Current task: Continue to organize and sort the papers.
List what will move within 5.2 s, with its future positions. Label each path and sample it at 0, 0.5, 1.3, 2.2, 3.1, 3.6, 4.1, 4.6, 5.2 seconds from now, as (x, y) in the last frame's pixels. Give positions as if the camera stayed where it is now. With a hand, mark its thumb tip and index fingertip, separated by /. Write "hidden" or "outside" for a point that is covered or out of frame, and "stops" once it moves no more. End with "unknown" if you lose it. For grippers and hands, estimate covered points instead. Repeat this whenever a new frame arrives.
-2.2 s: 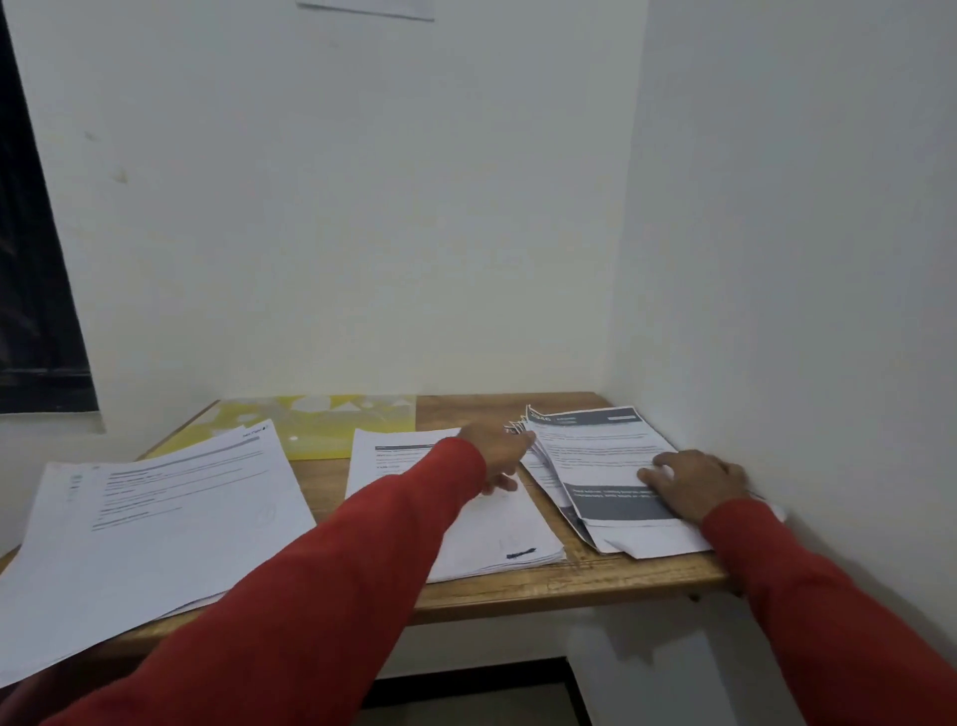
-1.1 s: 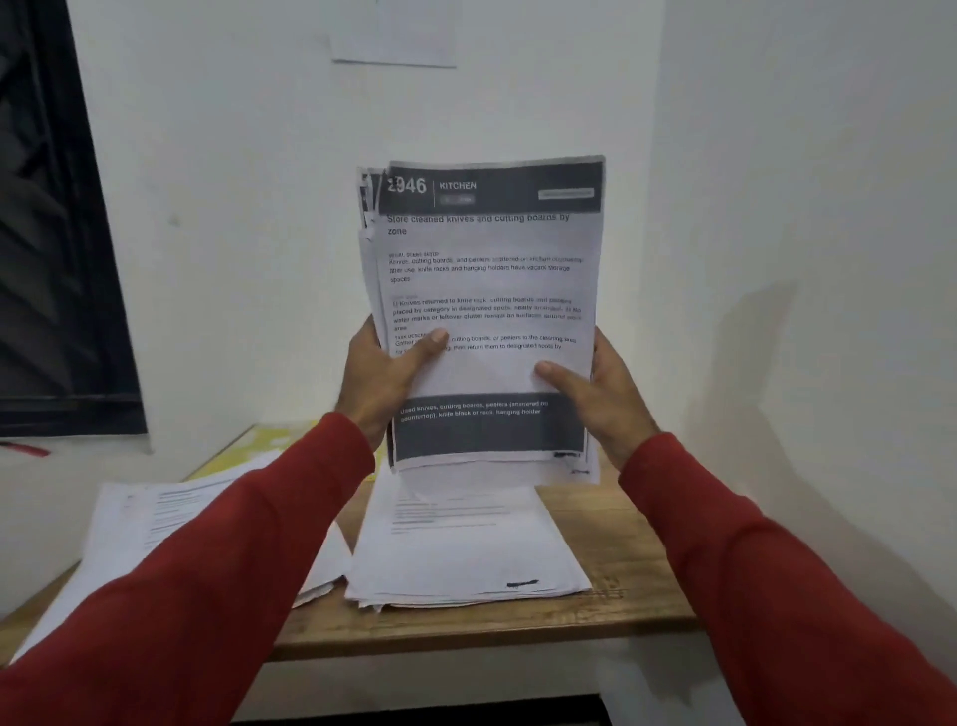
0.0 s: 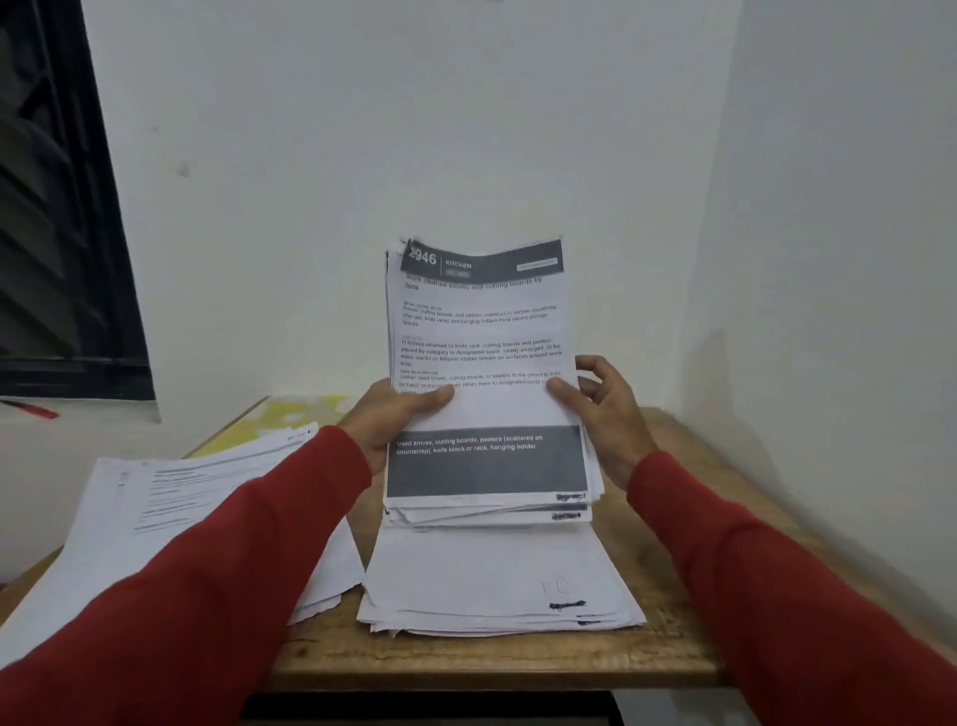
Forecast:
stack of dark-banded papers: (484, 382) (484, 380) (491, 372) (428, 383) (431, 340) (464, 359) (484, 382) (467, 362) (459, 369)
2946 Kitchen sheet with wide dark footer: (484, 374) (488, 368) (502, 354) (532, 355) (646, 347) (575, 326) hidden hidden hidden
2946 Kitchen sheet with narrow dark footer: hidden hidden (394, 339) (426, 358) (434, 336) (464, 353) (488, 373) (695, 328) (555, 331)
left hand: (452, 399)/(453, 382) (447, 409)/(445, 391) (442, 398)/(446, 385) (432, 398)/(438, 395) (409, 371)/(416, 365) (427, 388)/(432, 376) (434, 387)/(437, 381) (422, 379)/(422, 373) (409, 374)/(411, 367)
right hand: (551, 387)/(560, 373) (562, 390)/(575, 382) (575, 381)/(588, 404) (593, 384)/(587, 383) (684, 380)/(688, 371) (564, 395)/(555, 381) (564, 389)/(564, 399) (740, 387)/(729, 377) (568, 379)/(550, 395)

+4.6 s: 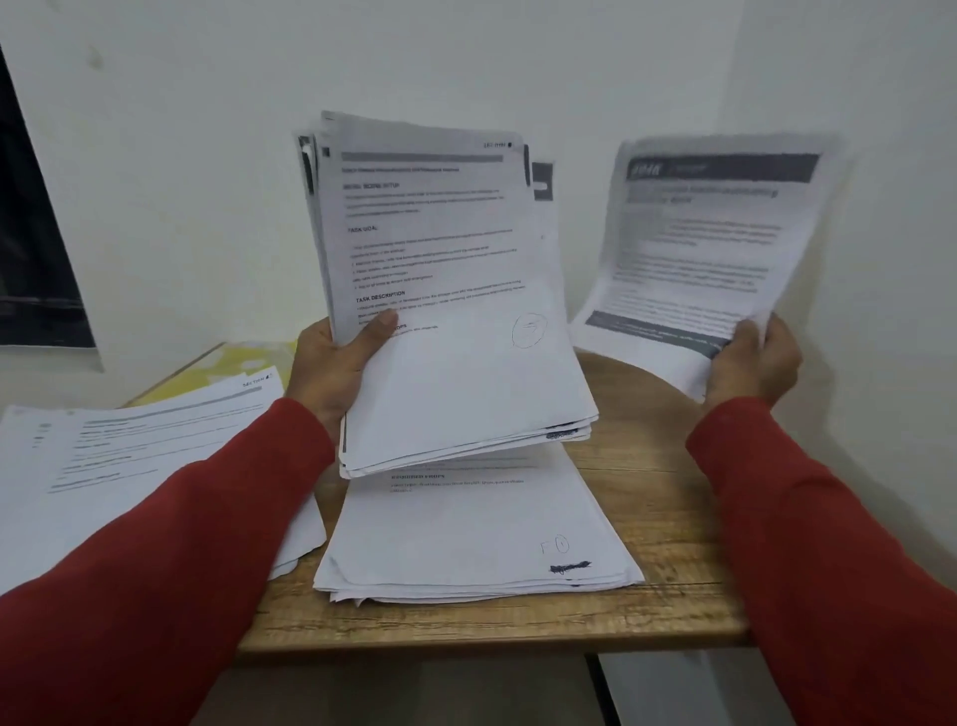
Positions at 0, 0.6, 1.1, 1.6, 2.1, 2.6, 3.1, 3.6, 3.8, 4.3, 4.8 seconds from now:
stack of dark-banded papers: (446, 296) (436, 304) (458, 317) (175, 172) (179, 176) (478, 295) (490, 314) (485, 322) (486, 317) (474, 314) (450, 280)
white sheet with circled 10: (452, 287) (438, 293) (468, 298) (515, 294) (284, 428) (124, 474) stops
2946 Kitchen sheet with narrow dark footer: (703, 262) (548, 260) hidden hidden hidden hidden hidden hidden hidden hidden hidden
3414 Living Room sheet: hidden hidden hidden (178, 162) (181, 165) (479, 289) (492, 305) (486, 313) (487, 309) (664, 269) (600, 270)
2747 Clean Door Panel sheet: hidden hidden hidden hidden hidden hidden hidden hidden hidden (480, 299) (453, 273)
left hand: (392, 315)/(393, 309) (376, 309)/(380, 302) (399, 321)/(400, 313) (104, 203)/(108, 199) (108, 208)/(112, 201) (412, 301)/(414, 296) (436, 332)/(441, 324) (434, 338)/(438, 326) (432, 332)/(434, 320) (416, 311)/(419, 305) (398, 295)/(402, 285)
right hand: (749, 327)/(737, 317) (562, 315)/(541, 335) (555, 341)/(552, 344) (556, 352)/(549, 357) (342, 409)/(345, 421) (597, 324)/(552, 359) (571, 334)/(600, 335) (575, 320)/(597, 332) (566, 323)/(591, 332) (715, 337)/(710, 335) (606, 328)/(605, 309)

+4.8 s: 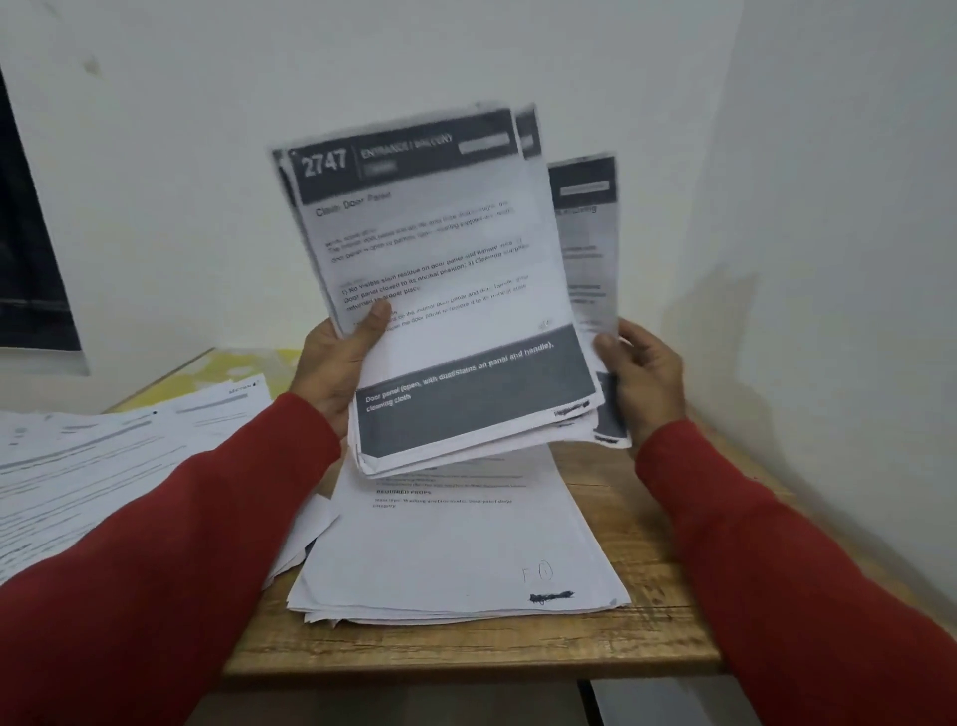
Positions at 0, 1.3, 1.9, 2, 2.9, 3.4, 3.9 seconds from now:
stack of dark-banded papers: (441, 292) (471, 315) (422, 269) (409, 252) (465, 327) (442, 288) (461, 311)
2747 Clean Door Panel sheet: (444, 284) (480, 296) (701, 294) (658, 308) hidden hidden hidden
2659 Change Pillow Covers sheet: hidden hidden (425, 272) (414, 257) (466, 326) (671, 311) (575, 265)
1426 Kitchen colander sheet: hidden hidden hidden hidden hidden (445, 288) (461, 306)
left hand: (388, 306)/(393, 296) (399, 323)/(410, 317) (366, 292)/(373, 280) (362, 287)/(368, 274) (403, 325)/(408, 318) (381, 309)/(385, 304) (391, 315)/(399, 312)
right hand: (598, 343)/(597, 324) (579, 329)/(562, 354) (738, 365)/(726, 356) (717, 362)/(711, 344) (547, 356)/(557, 356) (724, 363)/(717, 363) (562, 345)/(546, 340)

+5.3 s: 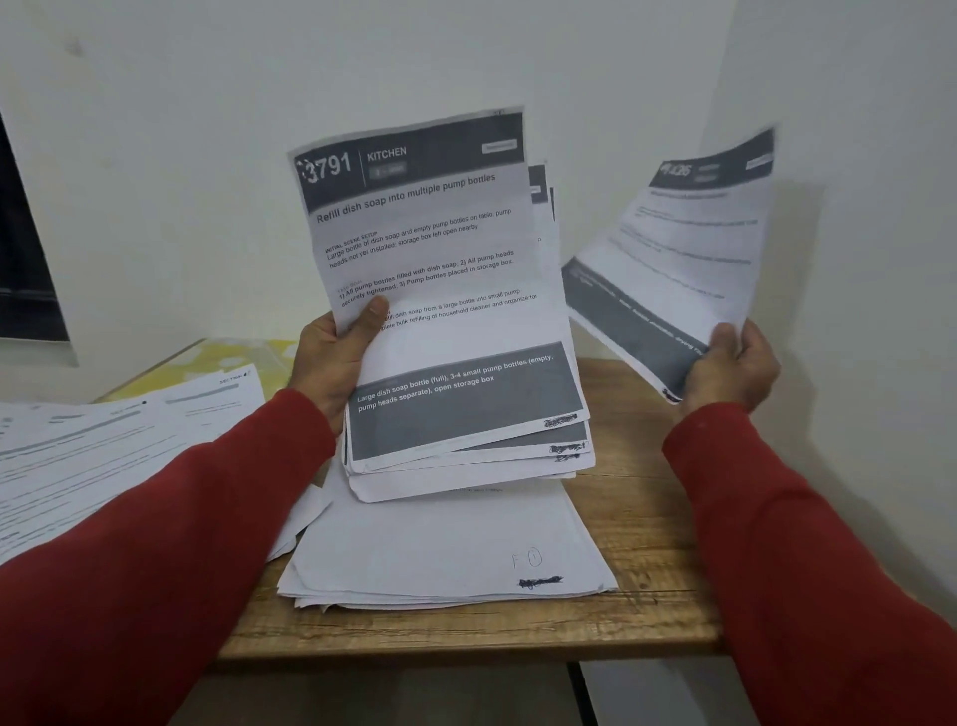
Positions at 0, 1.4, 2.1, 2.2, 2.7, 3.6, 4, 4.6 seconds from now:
stack of dark-banded papers: (446, 307) (450, 371) (440, 278) (445, 287) (435, 299) (487, 343) (506, 232) (512, 309)
2946 Kitchen sheet with wide dark footer: hidden (406, 266) (440, 270) (444, 279) (438, 295) (487, 336) (508, 236) (512, 309)
3791 Kitchen dish soap sheet: (441, 287) (566, 264) (579, 253) (566, 253) hidden hidden hidden hidden
left hand: (384, 304)/(391, 298) (409, 315)/(412, 298) (372, 299)/(369, 254) (375, 304)/(375, 266) (378, 313)/(379, 276) (414, 311)/(395, 278) (424, 245)/(382, 199) (422, 303)/(416, 288)
right hand: (722, 333)/(711, 323) (620, 312)/(620, 325) (588, 332)/(581, 318) (569, 332)/(561, 317) (708, 331)/(697, 321) (541, 331)/(549, 306) (564, 270)/(586, 229) (597, 317)/(606, 277)

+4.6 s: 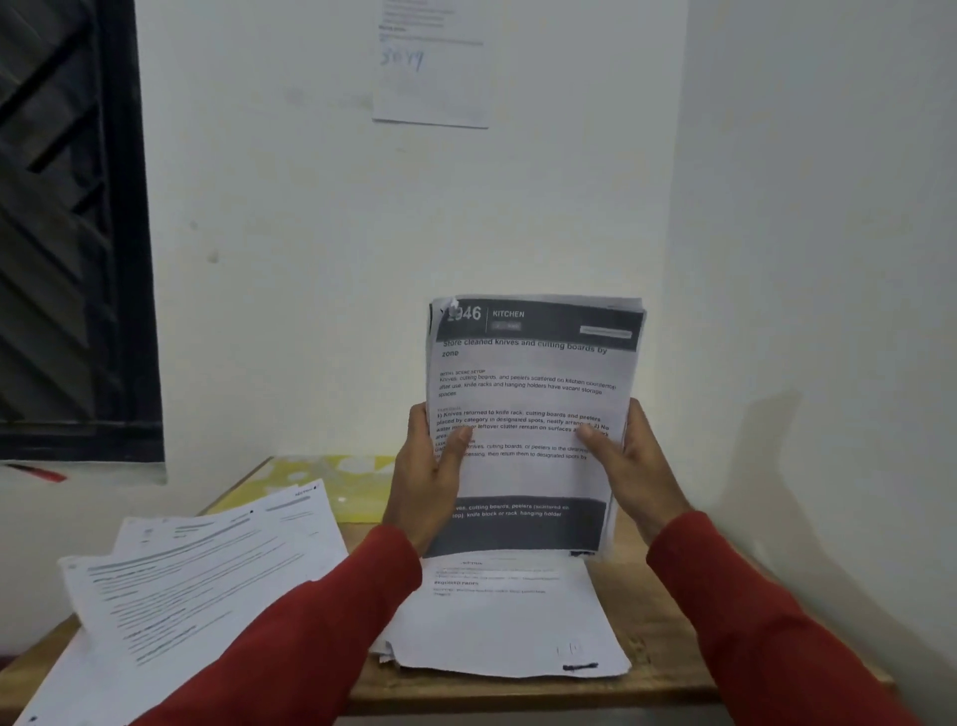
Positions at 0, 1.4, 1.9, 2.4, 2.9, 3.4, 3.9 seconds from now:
stack of dark-banded papers: (523, 427) (685, 565) stops
loose stack of white printed papers: (284, 539) (284, 539) (284, 539) (284, 539) (284, 539) (241, 607) (236, 604)
stack of white papers with ink scribble: (505, 606) (478, 585) (484, 580) (498, 578) stops
2946 Kitchen sheet with wide dark footer: (523, 427) (685, 565) stops
left hand: (463, 436)/(457, 425) (447, 557)/(407, 554) (426, 560)/(402, 557) (431, 544)/(408, 547) (411, 513)/(397, 529) (150, 559)/(59, 589) (157, 571)/(148, 582)
right hand: (581, 438)/(584, 410) (534, 665)/(529, 577) (527, 664)/(512, 617) (559, 559)/(556, 515) (633, 516)/(610, 491) (324, 575)/(335, 532) (334, 570)/(350, 532)

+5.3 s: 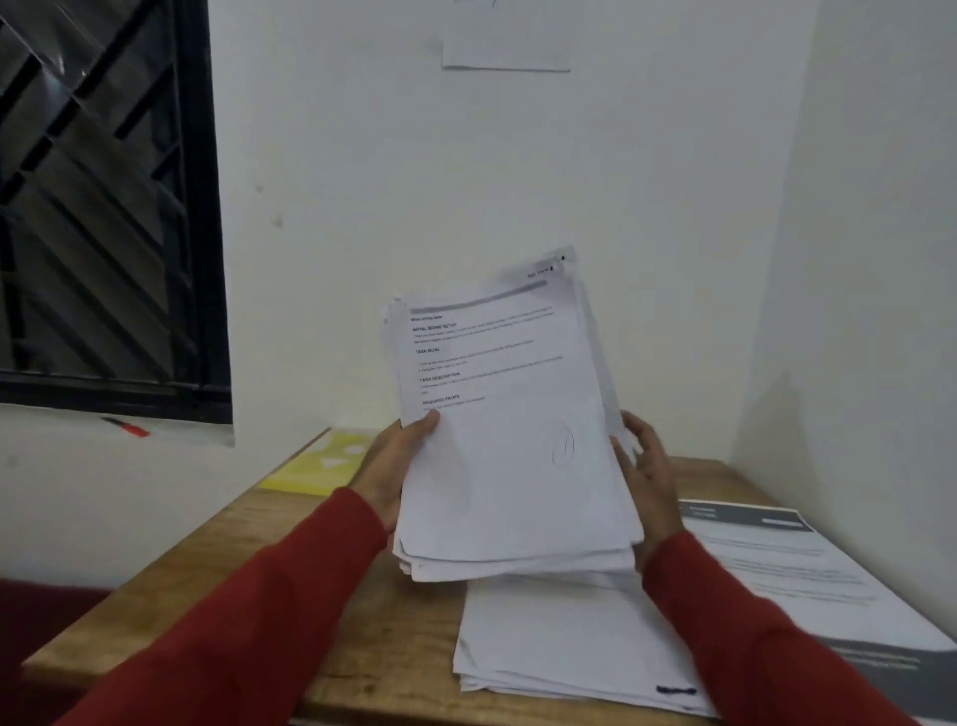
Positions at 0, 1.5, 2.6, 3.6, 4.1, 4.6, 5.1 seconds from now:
loose stack of white printed papers: (508, 427) (430, 398) (468, 433) (501, 436) (461, 392) (498, 446) (470, 447)
white sheet with circled 10: hidden (578, 582) (601, 642) stops
white sheet with circled 11: (508, 419) (431, 381) (573, 369) hidden hidden hidden hidden
white sheet with circled number: hidden hidden (462, 429) (505, 424) (676, 389) hidden hidden
white sheet with circled 13: hidden hidden hidden hidden (466, 384) (505, 446) (579, 399)
left hand: (439, 420)/(453, 410) (378, 406)/(381, 389) (428, 416)/(432, 409) (440, 421)/(442, 418) (406, 398)/(415, 386) (438, 430)/(443, 426) (438, 422)/(441, 415)
right hand: (604, 435)/(610, 413) (696, 579)/(684, 516) (628, 423)/(628, 436) (576, 439)/(583, 446) (720, 428)/(718, 424) (602, 419)/(567, 433) (663, 420)/(659, 432)

